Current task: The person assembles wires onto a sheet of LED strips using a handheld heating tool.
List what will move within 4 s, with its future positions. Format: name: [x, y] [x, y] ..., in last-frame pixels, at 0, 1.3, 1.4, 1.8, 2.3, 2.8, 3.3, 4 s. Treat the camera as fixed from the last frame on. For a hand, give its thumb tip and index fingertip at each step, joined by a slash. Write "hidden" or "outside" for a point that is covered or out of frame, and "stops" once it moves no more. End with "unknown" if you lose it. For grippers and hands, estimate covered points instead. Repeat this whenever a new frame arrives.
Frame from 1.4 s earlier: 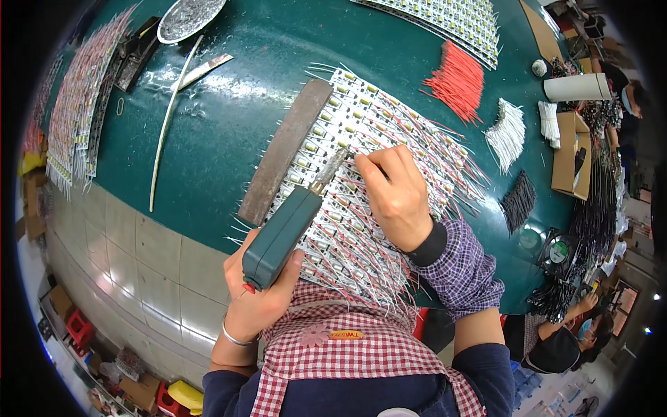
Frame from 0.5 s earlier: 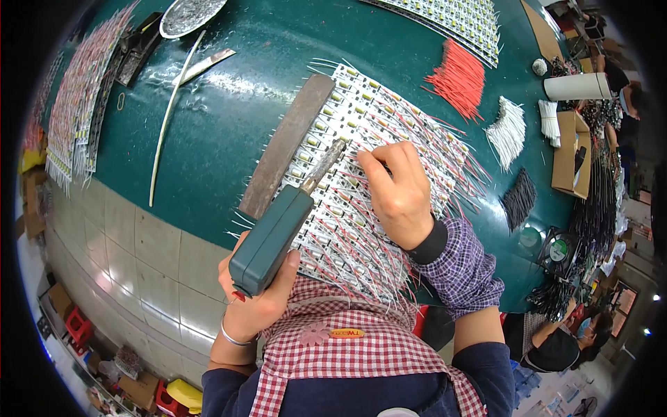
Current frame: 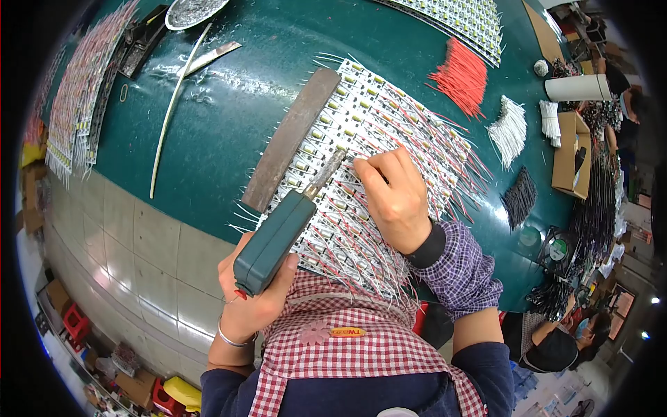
green soldering gun: [278, 235] [270, 245] [270, 243] [272, 238] [265, 232] [263, 232] [238, 227] [241, 230]
left hand: [292, 257]/[284, 243] [287, 267]/[279, 253] [288, 267]/[281, 253] [291, 261]/[283, 250] [290, 257]/[279, 245] [286, 256]/[277, 246] [265, 251]/[253, 233] [268, 254]/[256, 238]
right hand: [371, 180]/[358, 163] [372, 186]/[358, 170] [374, 178]/[362, 164] [373, 174]/[366, 162] [367, 170]/[363, 159] [370, 169]/[366, 158] [357, 160]/[357, 156] [370, 149]/[377, 147]

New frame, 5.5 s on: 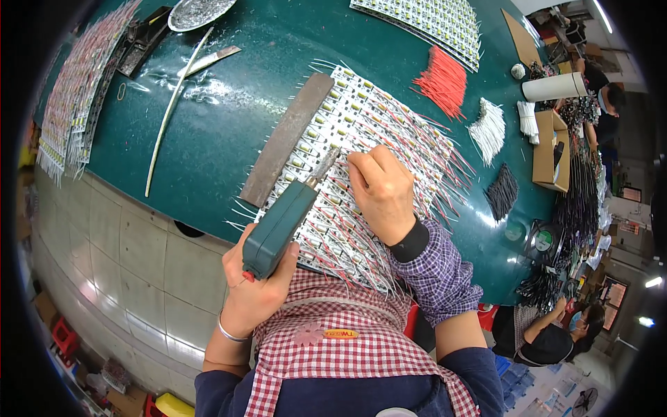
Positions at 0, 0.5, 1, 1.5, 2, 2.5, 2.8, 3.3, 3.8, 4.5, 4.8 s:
green soldering gun: [282, 224] [55, 222] [177, 157] [247, 240] [267, 242] [275, 241] [275, 241] [279, 241] [267, 247] [259, 251] [260, 254]
left hand: [293, 246]/[286, 239] [133, 202]/[95, 172] [210, 180]/[196, 162] [274, 265]/[262, 249] [285, 265]/[278, 256] [287, 262]/[282, 251] [288, 261]/[281, 251] [291, 262]/[285, 254] [286, 267]/[278, 257] [279, 269]/[272, 261] [279, 273]/[271, 264]
right hand: [353, 165]/[353, 160] [353, 163]/[355, 162] [375, 176]/[371, 167] [365, 176]/[363, 169] [349, 179]/[349, 172] [348, 180]/[348, 175] [349, 180]/[349, 173] [347, 183]/[345, 174] [352, 187]/[348, 179] [349, 181]/[351, 173] [341, 183]/[345, 175]

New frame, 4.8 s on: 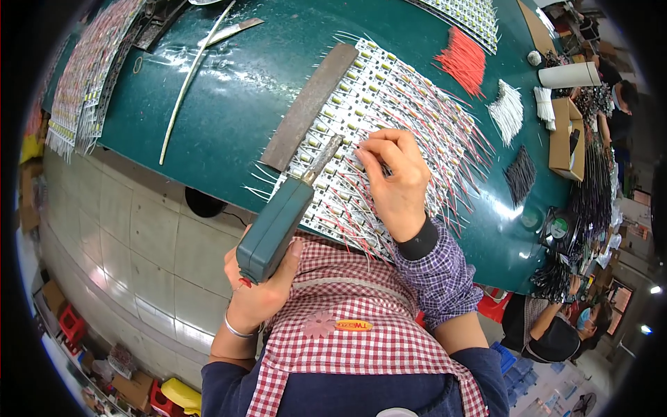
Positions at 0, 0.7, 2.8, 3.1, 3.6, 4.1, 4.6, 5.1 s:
green soldering gun: [277, 223] [291, 223] [284, 216] [286, 222] [291, 224] [294, 222] [283, 225] [288, 222]
left hand: [297, 245]/[289, 235] [303, 245]/[298, 235] [302, 238]/[295, 229] [302, 243]/[296, 233] stops
right hand: [364, 153]/[368, 144] [360, 156]/[365, 152] [375, 157]/[368, 141] [371, 165]/[363, 152] [369, 168]/[360, 155] [365, 169]/[359, 154] [367, 161]/[362, 150] [368, 156]/[366, 148]

